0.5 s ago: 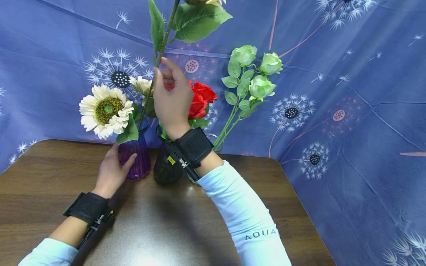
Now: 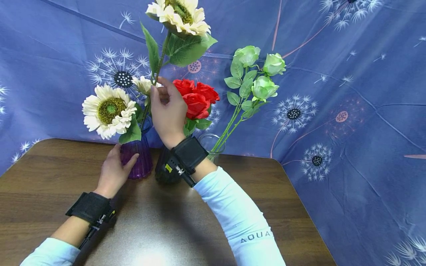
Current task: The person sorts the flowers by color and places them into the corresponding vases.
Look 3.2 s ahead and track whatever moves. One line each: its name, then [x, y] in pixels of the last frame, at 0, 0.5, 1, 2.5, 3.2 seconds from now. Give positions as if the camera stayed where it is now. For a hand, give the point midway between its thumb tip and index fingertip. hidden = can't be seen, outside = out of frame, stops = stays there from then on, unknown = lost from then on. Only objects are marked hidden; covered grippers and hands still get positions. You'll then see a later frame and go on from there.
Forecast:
cream sunflower with leafy stem: [160, 63] [156, 73] [155, 83] [151, 92] hidden
right hand: [156, 81] [150, 96] [148, 107] [144, 115] unknown

